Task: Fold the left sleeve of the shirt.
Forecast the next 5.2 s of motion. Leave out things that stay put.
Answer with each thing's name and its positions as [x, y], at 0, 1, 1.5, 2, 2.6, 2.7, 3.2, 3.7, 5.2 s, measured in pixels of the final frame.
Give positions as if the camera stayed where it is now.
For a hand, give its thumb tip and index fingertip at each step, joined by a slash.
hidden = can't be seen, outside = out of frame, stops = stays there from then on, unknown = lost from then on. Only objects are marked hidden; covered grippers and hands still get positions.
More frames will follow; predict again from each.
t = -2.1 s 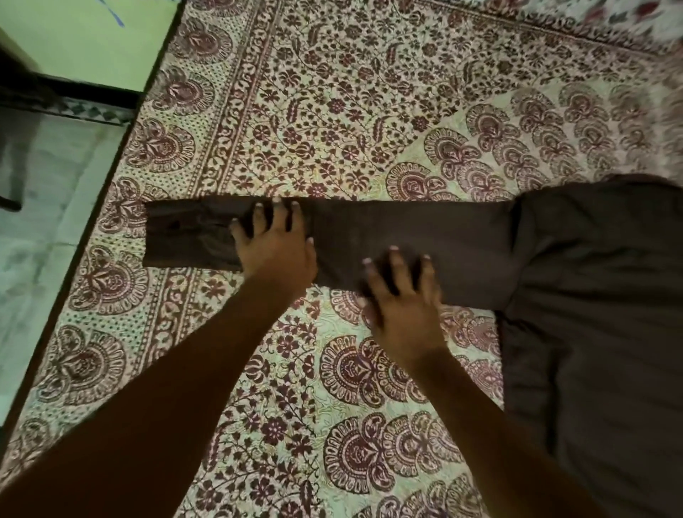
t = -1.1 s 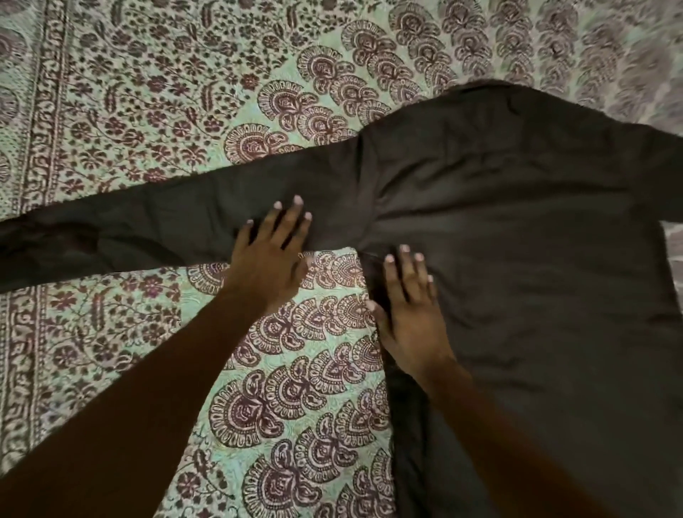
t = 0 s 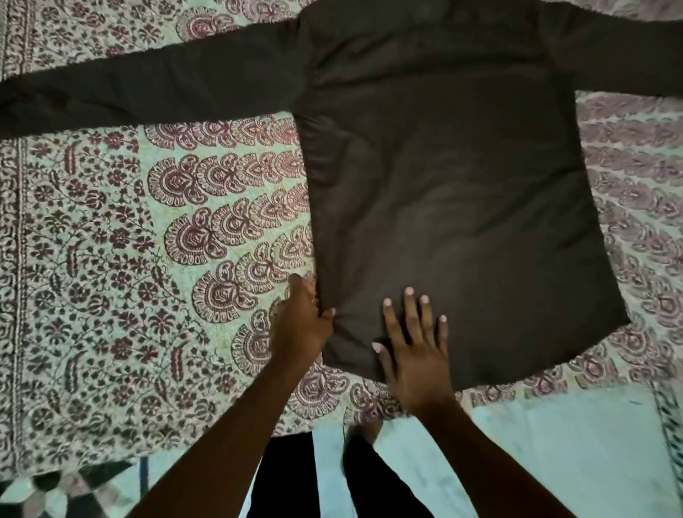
left hand: [333, 307]/[309, 288] [381, 313]/[359, 265] [423, 317]/[404, 267] [410, 246]/[389, 201] [422, 228]/[405, 189] [422, 224]/[402, 184] [365, 179]/[340, 138] [364, 224]/[343, 172] [442, 382]/[420, 332]
right hand: [382, 339]/[395, 300] [406, 287]/[411, 252] [473, 257]/[499, 227] [526, 304]/[558, 281] [550, 289]/[580, 264] [569, 290]/[604, 277] [464, 242]/[487, 213] [403, 196]/[407, 163] [516, 314]/[533, 274]

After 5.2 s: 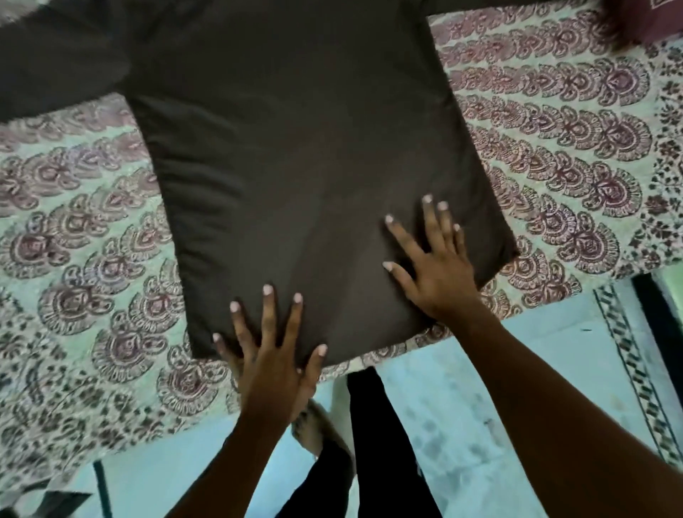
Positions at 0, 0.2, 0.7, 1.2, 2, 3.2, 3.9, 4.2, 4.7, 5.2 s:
left hand: [323, 347]/[294, 300] [329, 367]/[302, 319] [288, 311]/[249, 280] [239, 177]/[199, 137] [376, 144]/[374, 93] [435, 293]/[450, 238] [287, 322]/[272, 280] [222, 319]/[209, 287] [180, 230]/[166, 187] [119, 134]/[110, 113]
right hand: [390, 261]/[397, 216] [446, 270]/[487, 239] [385, 255]/[414, 218] [292, 103]/[303, 73] [431, 91]/[457, 70] [500, 209]/[506, 180] [432, 277]/[465, 262] [262, 256]/[268, 212] [200, 191]/[203, 152] [159, 123]/[161, 90]

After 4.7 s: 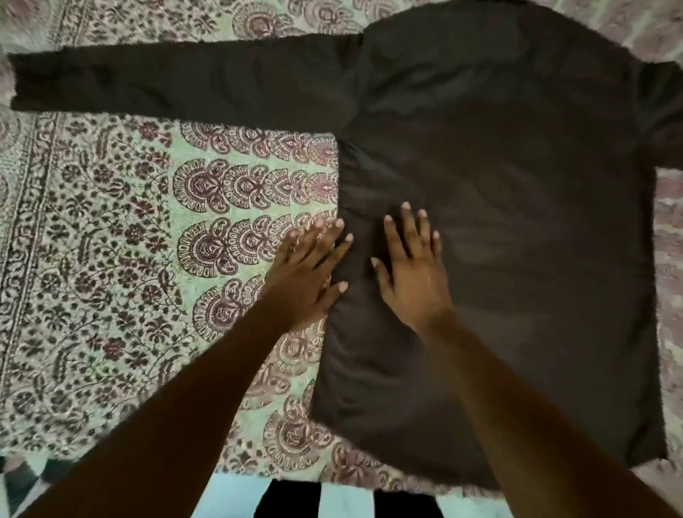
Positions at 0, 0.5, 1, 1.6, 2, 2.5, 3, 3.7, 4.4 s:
left hand: [342, 283]/[344, 238] [328, 179]/[325, 154] [265, 92]/[245, 60] [134, 84]/[106, 58] [104, 84]/[79, 68] [100, 85]/[70, 69] [48, 97]/[11, 89] [22, 81]/[4, 46] [235, 102]/[207, 59]
right hand: [379, 258]/[392, 221] [358, 174]/[369, 141] [293, 115]/[317, 72] [212, 73]/[268, 46] [188, 83]/[237, 53] [175, 83]/[219, 51] [100, 89]/[148, 57] [142, 66]/[184, 49] [261, 54]/[283, 36]

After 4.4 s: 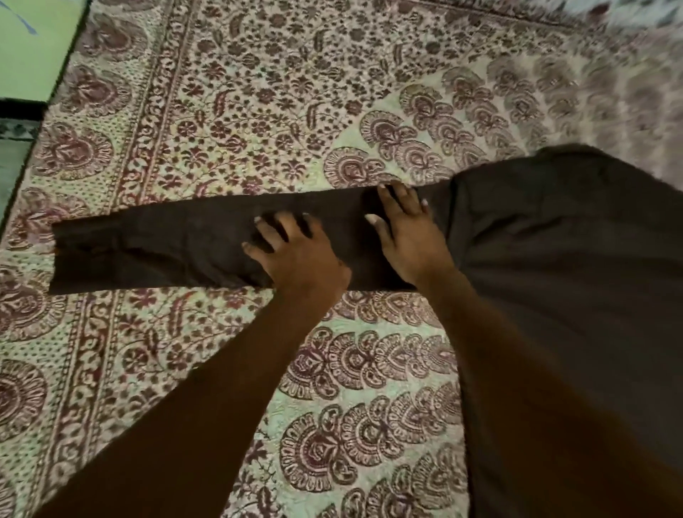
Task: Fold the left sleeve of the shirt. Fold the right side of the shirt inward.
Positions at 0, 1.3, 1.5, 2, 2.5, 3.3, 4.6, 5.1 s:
dark brown long-sleeved shirt: [608, 358] [608, 358] [608, 358] [608, 358] [450, 341] [663, 389] [610, 358] [623, 353]
left hand: [339, 259]/[305, 212] [291, 250]/[272, 217] [221, 267]/[200, 228] [93, 262]/[42, 245] [86, 202]/[111, 202] [374, 279]/[370, 241] [605, 295]/[612, 240] [581, 277]/[549, 240]
right hand: [374, 214]/[385, 188] [351, 257]/[367, 213] [285, 250]/[316, 205] [124, 265]/[165, 209] [162, 226]/[166, 231] [636, 215]/[606, 202] outside [631, 272]/[638, 239]

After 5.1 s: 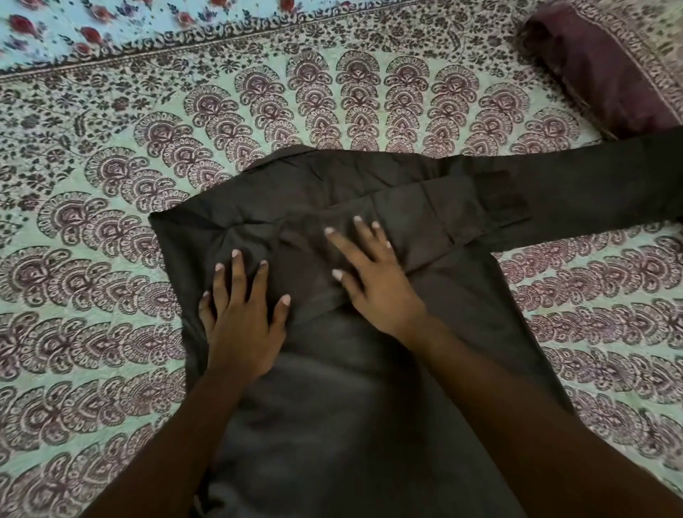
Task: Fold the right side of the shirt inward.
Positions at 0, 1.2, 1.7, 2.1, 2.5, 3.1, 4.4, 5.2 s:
dark brown long-sleeved shirt: [357, 358] [422, 352] [430, 352] [430, 339] [420, 329] [418, 318] [415, 326] [410, 318]
left hand: [284, 296]/[261, 263] [265, 276]/[247, 238] [249, 342]/[222, 307] [290, 475]/[248, 426] outside outside outside [286, 474]/[249, 425]
right hand: [339, 269]/[337, 230] [283, 271]/[282, 229] [263, 318]/[251, 279] [246, 343]/[245, 296] [238, 466]/[263, 428] outside [290, 513]/[276, 451] [231, 330]/[219, 292]

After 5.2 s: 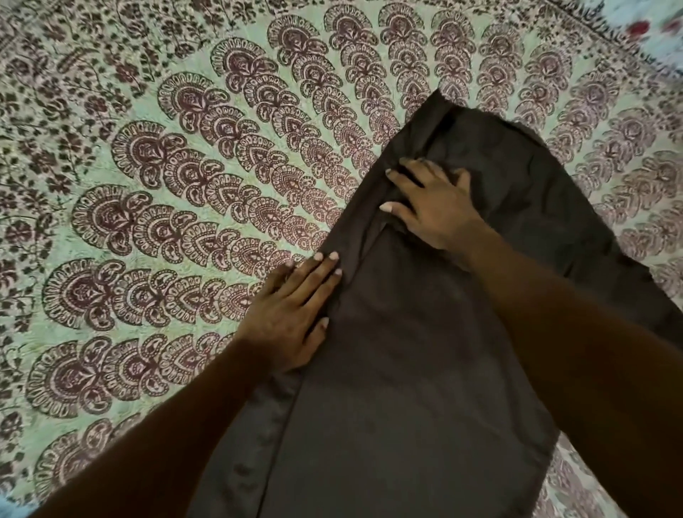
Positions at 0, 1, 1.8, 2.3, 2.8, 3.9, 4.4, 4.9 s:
dark brown long-sleeved shirt: [443, 336] [447, 337] [443, 331] [440, 329] [443, 334] [446, 326] [430, 354] [430, 354]
left hand: [325, 319]/[331, 269] [354, 271]/[357, 220] [352, 270]/[356, 221] [351, 271]/[356, 221] [351, 272]/[356, 222] [351, 274]/[356, 222] [296, 455]/[285, 385] outside/[237, 448]
right hand: [385, 203]/[391, 173] [413, 134]/[436, 108] [432, 120]/[449, 124] [443, 152]/[460, 144] [458, 159]/[480, 144] [388, 181]/[405, 153] [299, 309]/[313, 258] [272, 414]/[266, 363]

